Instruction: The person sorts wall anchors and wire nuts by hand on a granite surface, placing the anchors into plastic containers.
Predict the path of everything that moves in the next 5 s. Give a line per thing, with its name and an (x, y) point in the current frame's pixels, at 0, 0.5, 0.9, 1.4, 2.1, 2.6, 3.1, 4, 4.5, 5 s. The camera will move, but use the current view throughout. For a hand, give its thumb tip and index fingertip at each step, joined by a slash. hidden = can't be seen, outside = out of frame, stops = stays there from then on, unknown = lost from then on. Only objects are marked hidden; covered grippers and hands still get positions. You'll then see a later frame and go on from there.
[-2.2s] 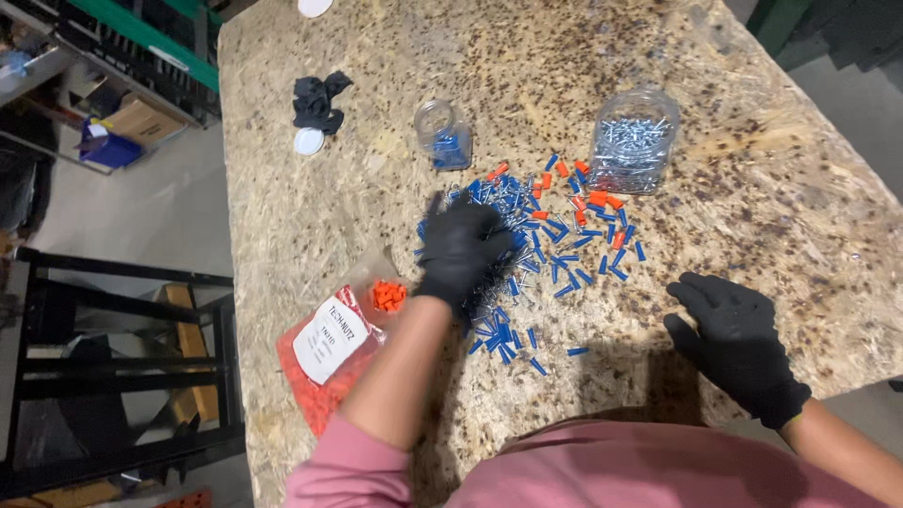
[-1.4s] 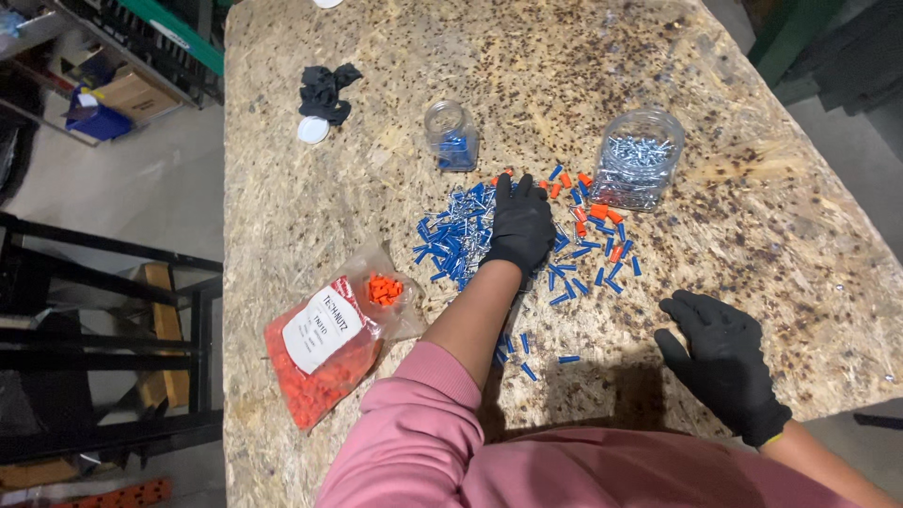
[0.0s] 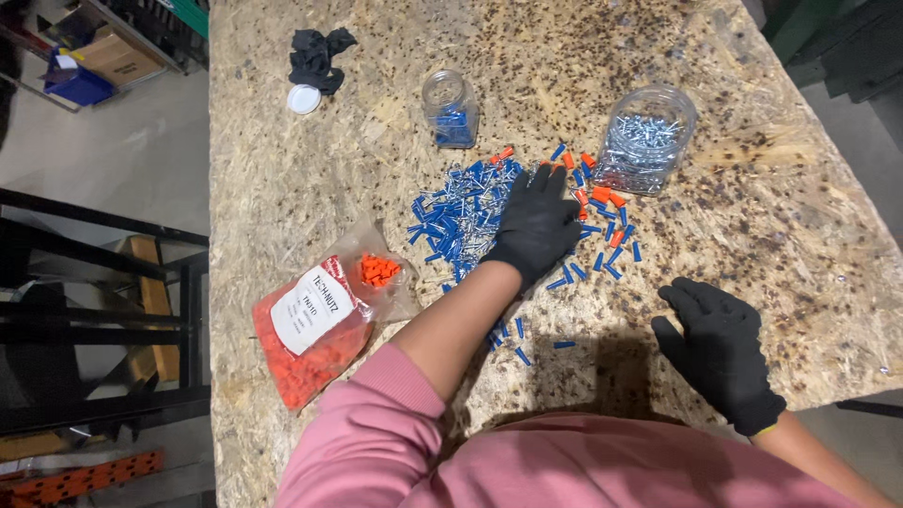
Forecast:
orange wire nut: (617, 238) (617, 238) (617, 238) (617, 238) (619, 239) (484, 248) hidden hidden hidden hidden
orange wire nut: (556, 170) (556, 170) (556, 170) (556, 170) (556, 170) (556, 170) (556, 170) (444, 226) (386, 255) hidden
left hand: (577, 223)/(573, 217) (585, 205)/(578, 200) (446, 244)/(440, 246) (440, 229)/(436, 215) (622, 241)/(617, 230) (490, 259)/(490, 246) (439, 224)/(432, 203) (563, 168)/(564, 162) (385, 266)/(384, 246) (473, 175)/(471, 190)

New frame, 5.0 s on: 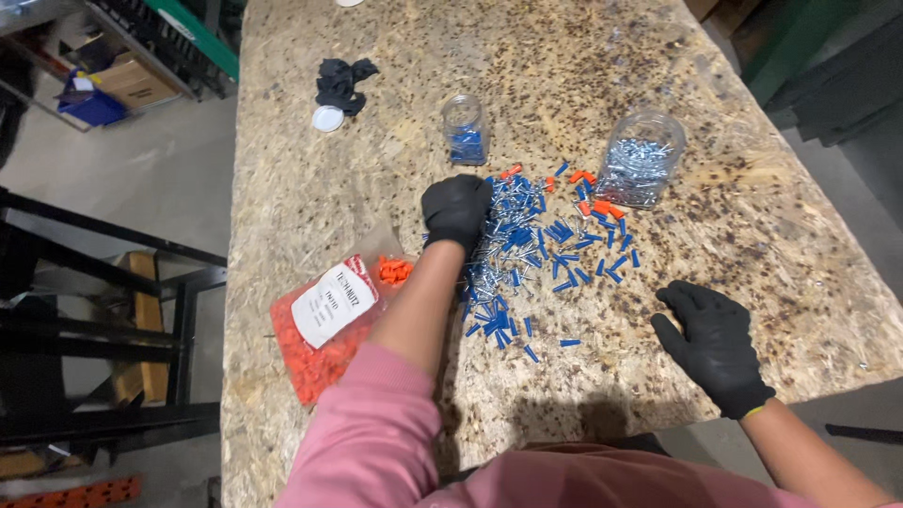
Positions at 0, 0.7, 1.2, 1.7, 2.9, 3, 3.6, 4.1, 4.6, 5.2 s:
plastic bag of orange wire nuts: (333, 316) (333, 316) (333, 316) (333, 316) (333, 316) (333, 316) (333, 316) (333, 316) (333, 316) (313, 311)
orange wire nut: (516, 168) (516, 168) (516, 168) (516, 168) (516, 168) (516, 168) (516, 168) (512, 224) (403, 258) hidden
left hand: (487, 185)/(483, 200) (506, 180)/(511, 173) (515, 181)/(508, 179) (493, 184)/(481, 184) (510, 177)/(504, 185) (530, 171)/(518, 166) (478, 192)/(470, 201) (515, 230)/(508, 224) (402, 264)/(394, 258) (264, 307)/(257, 286)

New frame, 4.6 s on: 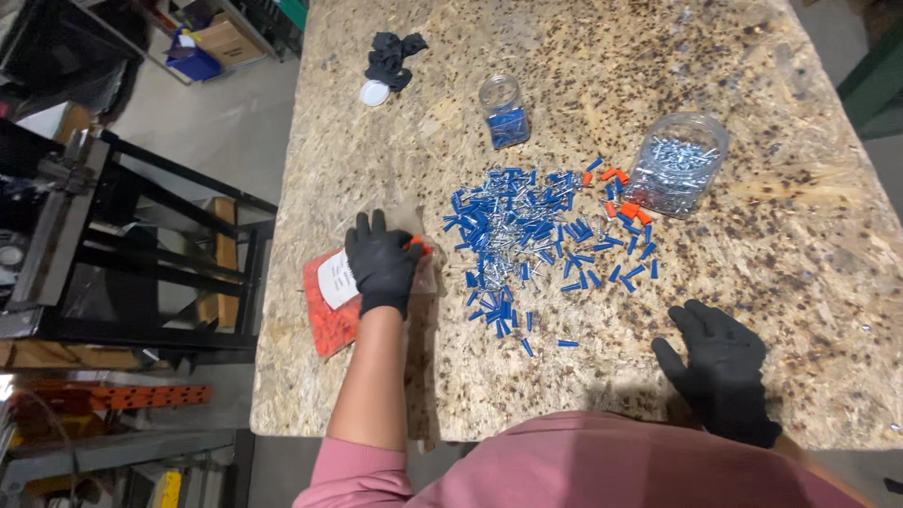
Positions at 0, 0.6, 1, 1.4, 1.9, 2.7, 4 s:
plastic bag of orange wire nuts: (350, 286) (334, 278) (275, 296) (355, 283) stops
left hand: (418, 245)/(412, 238) (291, 270)/(288, 250) (219, 302)/(209, 288) (347, 275)/(344, 253) (558, 237)/(556, 236) (612, 218)/(613, 201) (580, 174)/(579, 169)

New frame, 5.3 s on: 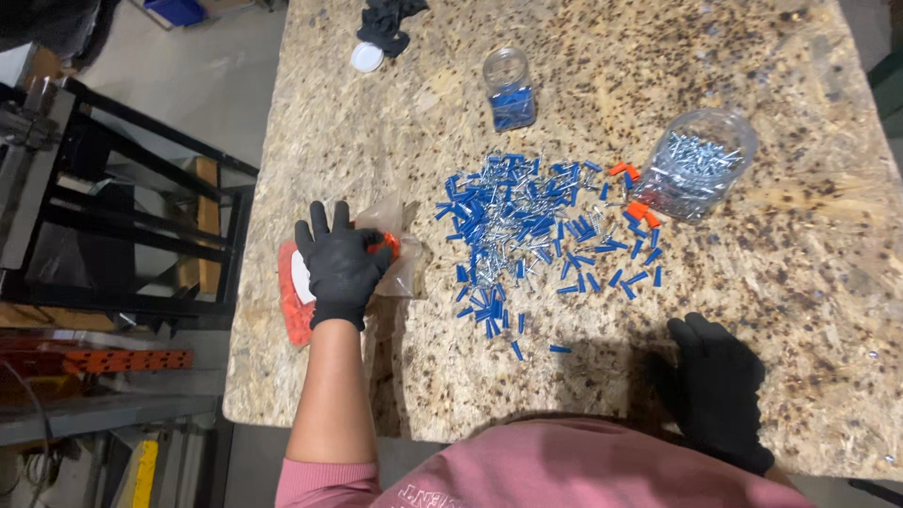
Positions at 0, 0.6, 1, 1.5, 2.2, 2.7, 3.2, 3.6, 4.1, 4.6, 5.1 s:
orange wire nut: (634, 172) (634, 172) (634, 172) (634, 172) (634, 172) (634, 172) (634, 172) (620, 197) (469, 236) hidden hidden
left hand: (391, 248)/(383, 237) (598, 182)/(597, 179) (627, 171)/(623, 157) (646, 153)/(633, 143) (497, 192)/(488, 200) (404, 212)/(400, 222) (618, 177)/(619, 176) (620, 187)/(619, 172) (475, 239)/(472, 234) (462, 228)/(461, 216) (652, 219)/(631, 196)
right hand: (644, 355)/(670, 345) (648, 354)/(672, 345) (656, 357)/(674, 326) stops

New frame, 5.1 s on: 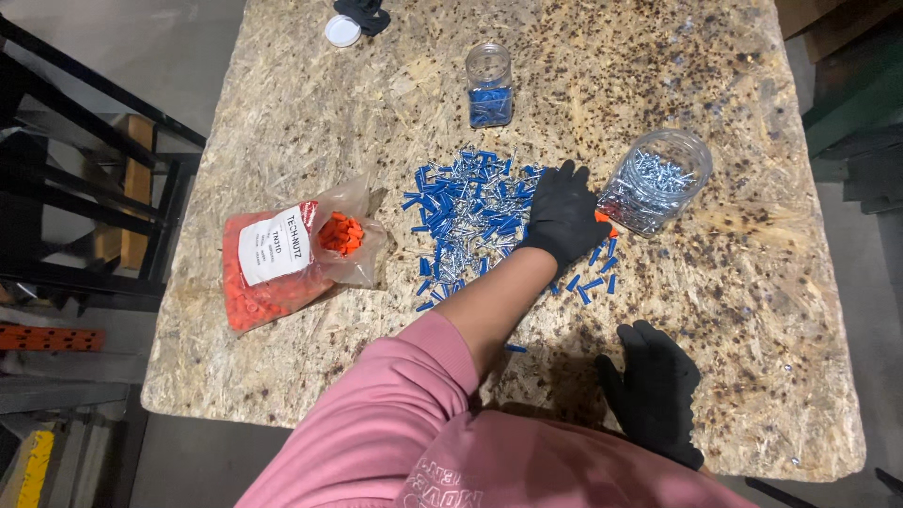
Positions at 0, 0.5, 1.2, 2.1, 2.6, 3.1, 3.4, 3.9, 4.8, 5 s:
orange wire nut: (601, 216) (612, 219) (364, 228) hidden hidden hidden hidden hidden hidden hidden
orange wire nut: (593, 222) (593, 222) (593, 222) (584, 224) (580, 225) (384, 230) hidden hidden hidden hidden
orange wire nut: (613, 227) (613, 227) (613, 227) (613, 227) (613, 227) (613, 227) (613, 227) (595, 220) (562, 208) (432, 221)
left hand: (611, 227)/(593, 203) (619, 225)/(596, 187) (375, 240)/(369, 217) (594, 221)/(592, 214) (580, 230)/(577, 219) (395, 236)/(388, 228) (390, 202)/(384, 177) (641, 225)/(600, 196) (573, 215)/(556, 210) (445, 224)/(428, 219)

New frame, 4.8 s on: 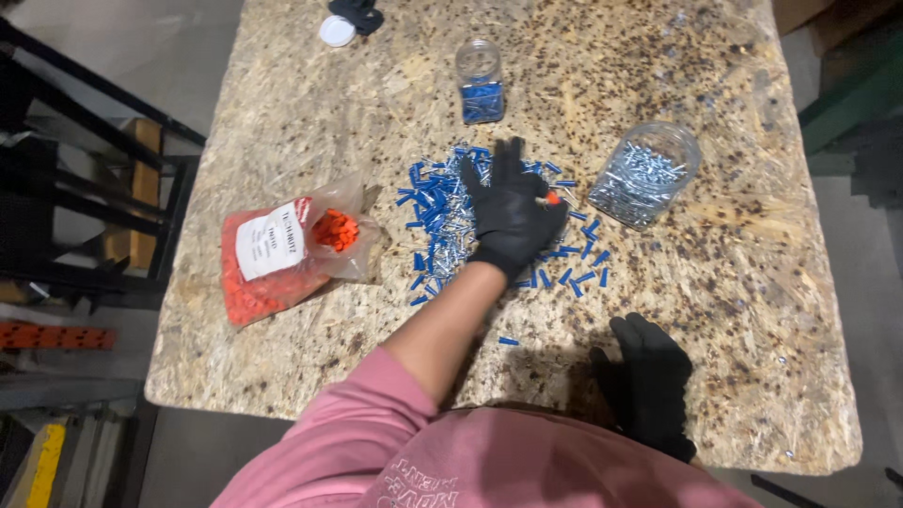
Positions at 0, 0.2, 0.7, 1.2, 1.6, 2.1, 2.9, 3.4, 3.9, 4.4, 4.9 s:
orange wire nut: (552, 199) (424, 214) hidden hidden hidden hidden hidden hidden hidden hidden hidden
left hand: (563, 206)/(547, 201) (436, 216)/(419, 212) (347, 258)/(345, 235) (403, 328)/(406, 312) (391, 324)/(397, 306) (385, 324)/(392, 296) stops
right hand: (593, 347)/(610, 327) (598, 348)/(614, 322) (599, 354)/(616, 322) (529, 317)/(535, 317) (479, 272)/(490, 270) (682, 149)/(695, 168) (553, 244)/(557, 247) (556, 241)/(560, 248) (551, 240)/(561, 242) (608, 178)/(603, 168) (544, 239)/(557, 243)

